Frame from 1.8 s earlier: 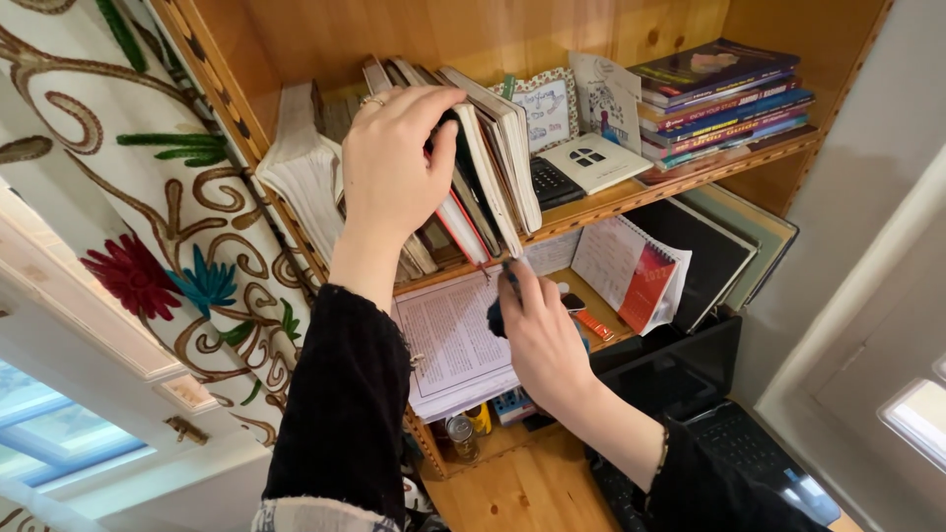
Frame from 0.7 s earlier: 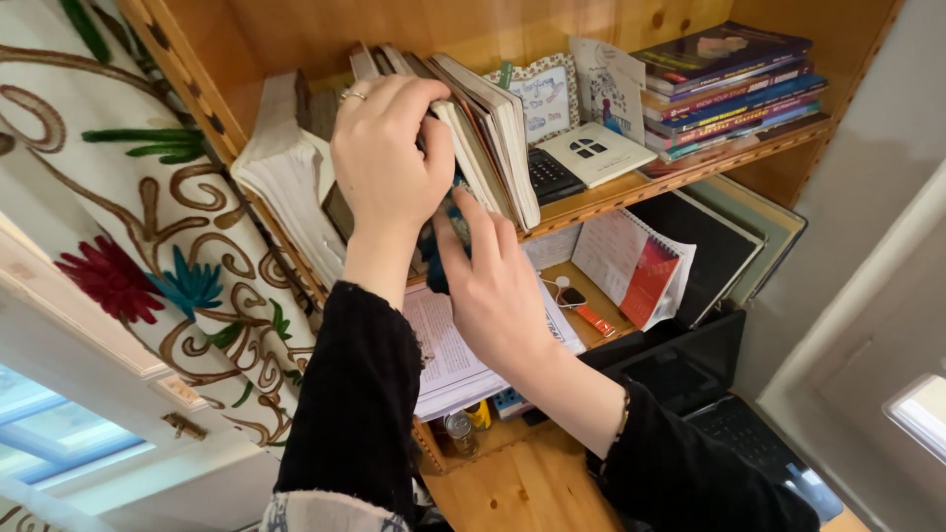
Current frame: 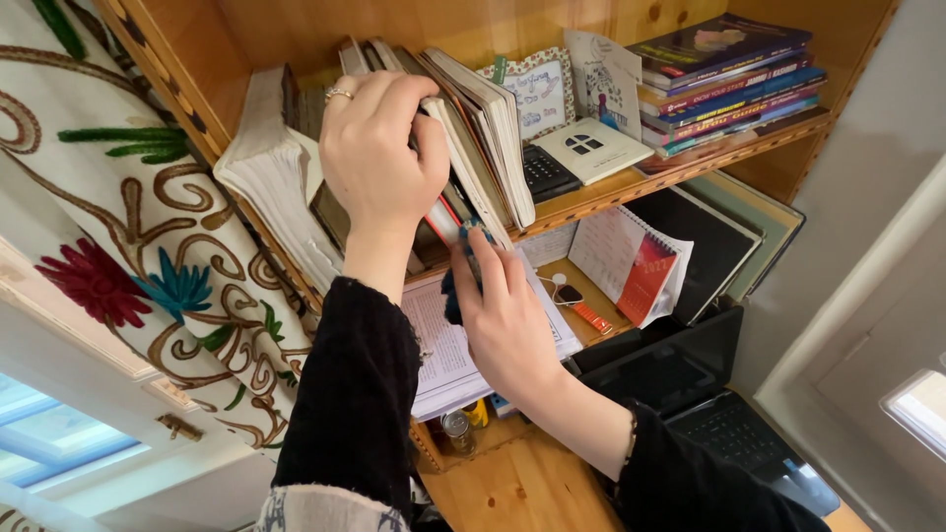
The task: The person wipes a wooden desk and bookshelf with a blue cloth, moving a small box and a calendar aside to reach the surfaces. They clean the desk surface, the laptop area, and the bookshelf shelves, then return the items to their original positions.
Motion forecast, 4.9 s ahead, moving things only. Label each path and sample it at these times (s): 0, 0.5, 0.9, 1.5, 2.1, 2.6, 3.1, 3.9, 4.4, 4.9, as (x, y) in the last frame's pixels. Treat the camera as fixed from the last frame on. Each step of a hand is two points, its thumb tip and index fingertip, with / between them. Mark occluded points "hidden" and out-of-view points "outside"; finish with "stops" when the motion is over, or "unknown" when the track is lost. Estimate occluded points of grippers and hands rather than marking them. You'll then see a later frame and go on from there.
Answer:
blue patterned cloth: (460, 275) (473, 303) (450, 269) (472, 299) (478, 355) (354, 212) (386, 245) (425, 288) (419, 459) (434, 362)
left hand: (410, 120)/(433, 97) (411, 113)/(436, 96) (413, 112)/(437, 95) (417, 114)/(440, 97) (371, 89)/(374, 52) (298, 135)/(304, 153) (319, 141)/(310, 152) (317, 136)/(306, 145) (317, 134)/(308, 143) (350, 137)/(307, 144)
right hand: (493, 290)/(459, 242) (507, 329)/(471, 280) (495, 294)/(448, 244) (500, 313)/(469, 275) (504, 378)/(467, 339) (346, 221)/(360, 173) (404, 286)/(393, 221) (456, 324)/(427, 272) (461, 437)/(407, 418) (459, 352)/(435, 313)

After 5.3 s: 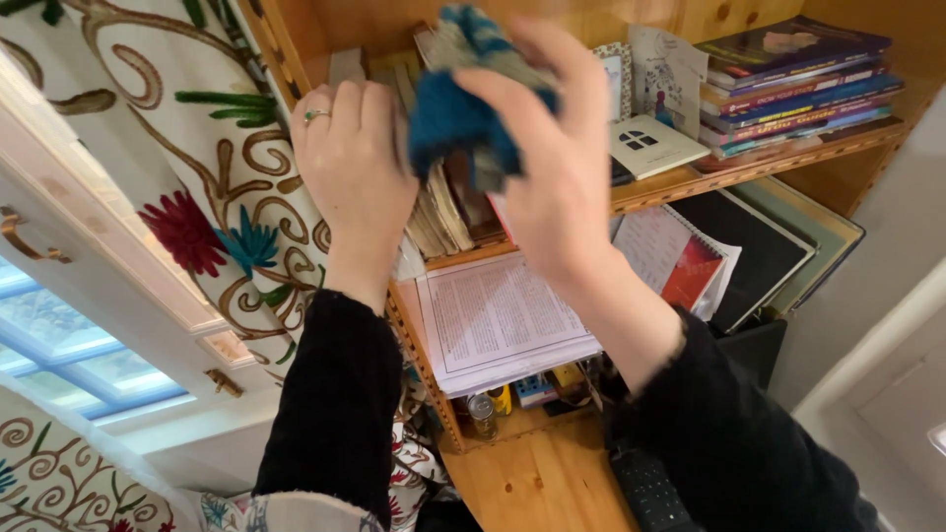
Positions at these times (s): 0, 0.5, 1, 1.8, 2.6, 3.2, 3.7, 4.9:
blue patterned cloth: (470, 100) (465, 153) (493, 230) (471, 185) (496, 314) (450, 212) (469, 262) (556, 128)
left hand: (387, 99)/(385, 106) (386, 93)/(391, 103) (390, 96)/(391, 103) (394, 93)/(395, 100) (389, 92)/(391, 100) (384, 96)/(388, 106) (381, 95)/(383, 101) (516, 83)/(483, 91)
right hand: (491, 107)/(484, 49) (488, 177)/(453, 143) (525, 256)/(493, 226) (505, 209)/(466, 182) (526, 302)/(507, 291) (449, 201)/(433, 163) (501, 287)/(481, 246) (559, 167)/(577, 110)

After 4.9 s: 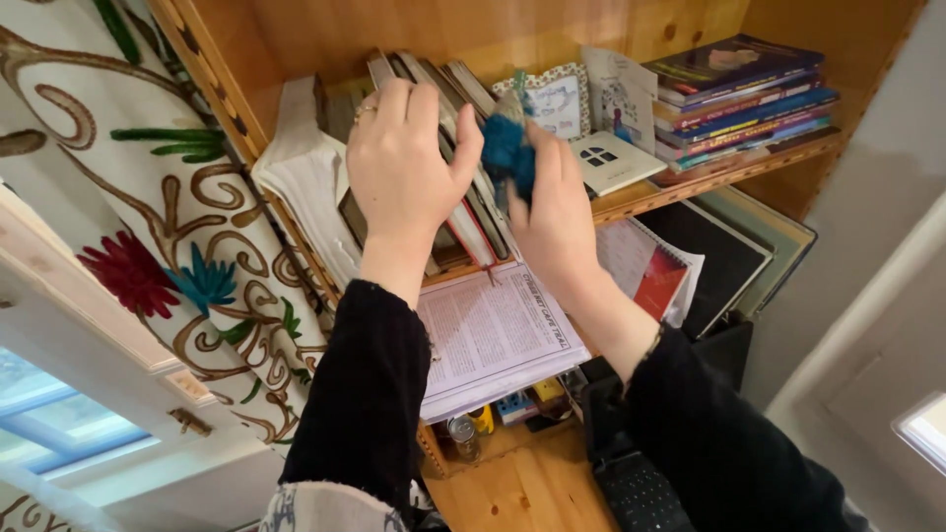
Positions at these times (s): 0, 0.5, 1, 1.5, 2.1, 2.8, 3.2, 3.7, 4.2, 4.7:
blue patterned cloth: (507, 145) (533, 219) (536, 234) (537, 238) (536, 241) (519, 318) (493, 127) (519, 253) (532, 140) (490, 228)
left hand: (463, 104)/(432, 113) (461, 100)/(433, 110) (457, 99)/(428, 109) (453, 95)/(423, 104) (453, 95)/(423, 104) (451, 96)/(423, 104) (445, 98)/(419, 97) (448, 99)/(430, 103) (445, 101)/(428, 109) (448, 104)/(430, 113)
right hand: (513, 182)/(525, 126) (555, 255)/(551, 208) (556, 272)/(554, 228) (554, 277)/(556, 238) (554, 278)/(554, 243) (546, 319)/(523, 287) (522, 166)/(489, 99) (526, 272)/(532, 235) (535, 167)/(547, 96) (511, 262)/(511, 199)

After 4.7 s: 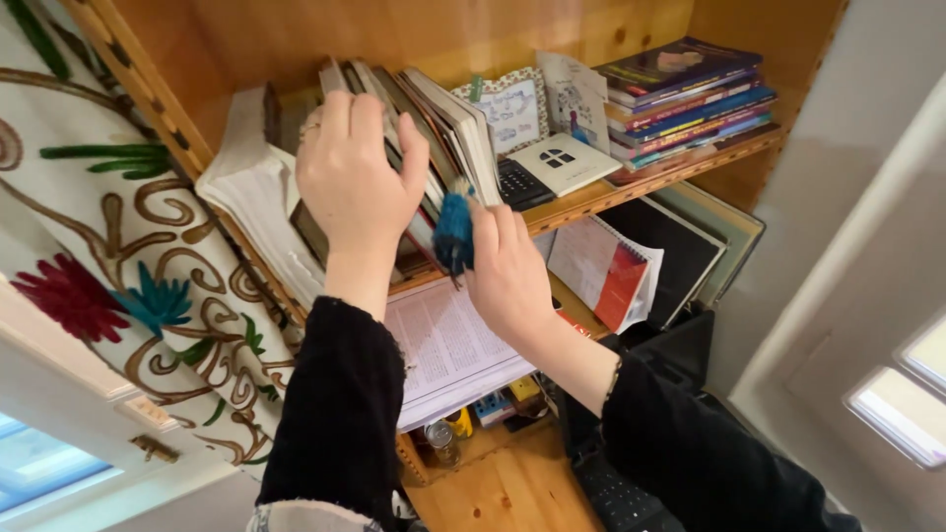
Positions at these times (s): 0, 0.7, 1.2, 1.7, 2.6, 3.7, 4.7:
blue patterned cloth: (454, 233) (494, 161) (481, 282) (632, 308) (748, 101) (699, 126) (703, 125)
left hand: (398, 113)/(381, 123) (389, 111)/(373, 120) (397, 111)/(378, 120) (541, 122)/(547, 119) (691, 181)/(671, 124) (684, 181)/(671, 127) (682, 176)/(670, 128)
right hand: (478, 266)/(473, 203) (507, 191)/(496, 120) (506, 308)/(499, 278) (647, 313)/(635, 269) (745, 111)/(751, 98) (703, 155)/(702, 133) (710, 151)/(706, 134)

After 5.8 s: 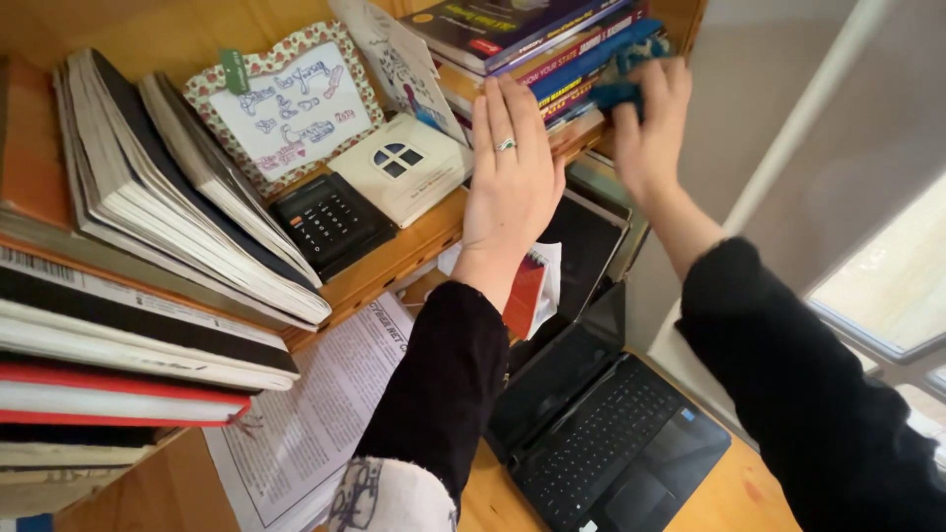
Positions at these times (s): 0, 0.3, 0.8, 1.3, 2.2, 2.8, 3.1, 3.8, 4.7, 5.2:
blue patterned cloth: (627, 77) (568, 120) (606, 58) (619, 29) (580, 51) (583, 59) (592, 48) (604, 36) (552, 41) (609, 241)
left hand: (563, 148)/(522, 82) (546, 159)/(518, 86) (555, 160)/(519, 91) (552, 153)/(516, 88) (548, 159)/(517, 91) (552, 159)/(517, 92) (549, 155)/(515, 90) (549, 155)/(511, 92) (553, 151)/(510, 93) (577, 155)/(559, 139)
right hand: (623, 107)/(631, 98) (573, 158)/(554, 138) (616, 92)/(606, 64) (621, 39)/(628, 29) (577, 64)/(586, 67) (590, 60)/(588, 52) (601, 58)/(598, 45) (618, 32)/(614, 40) (571, 45)/(551, 37) (636, 145)/(642, 154)

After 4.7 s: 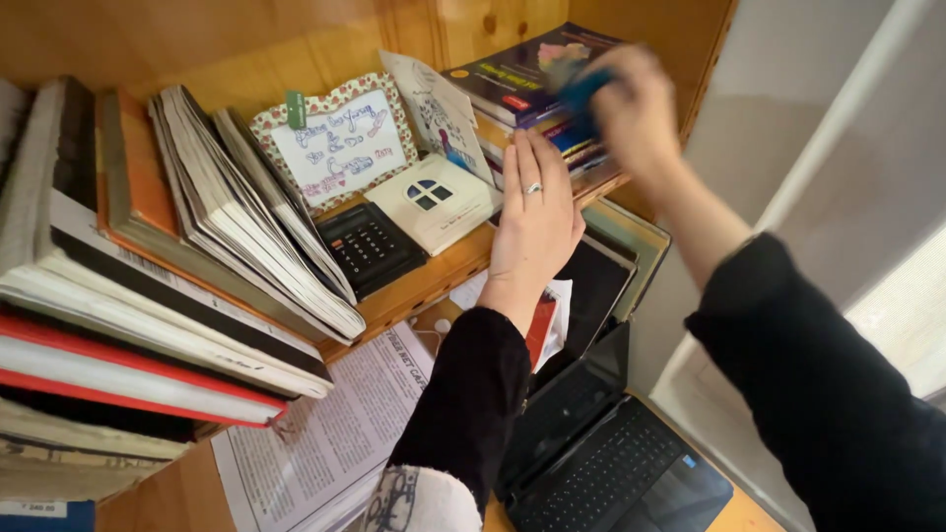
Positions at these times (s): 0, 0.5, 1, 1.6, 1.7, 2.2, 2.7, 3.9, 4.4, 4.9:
blue patterned cloth: (584, 95) (623, 280) (649, 401) (621, 437) (554, 517) (648, 469) outside outside outside outside
left hand: (580, 192)/(545, 138) (601, 198)/(586, 182) (610, 283)/(613, 251) outside outside outside outside outside outside outside
right hand: (600, 100)/(583, 92) (653, 192)/(659, 201) (663, 383)/(658, 384) (631, 467)/(623, 443) outside/(555, 521) (650, 483)/(648, 457) outside outside outside outside

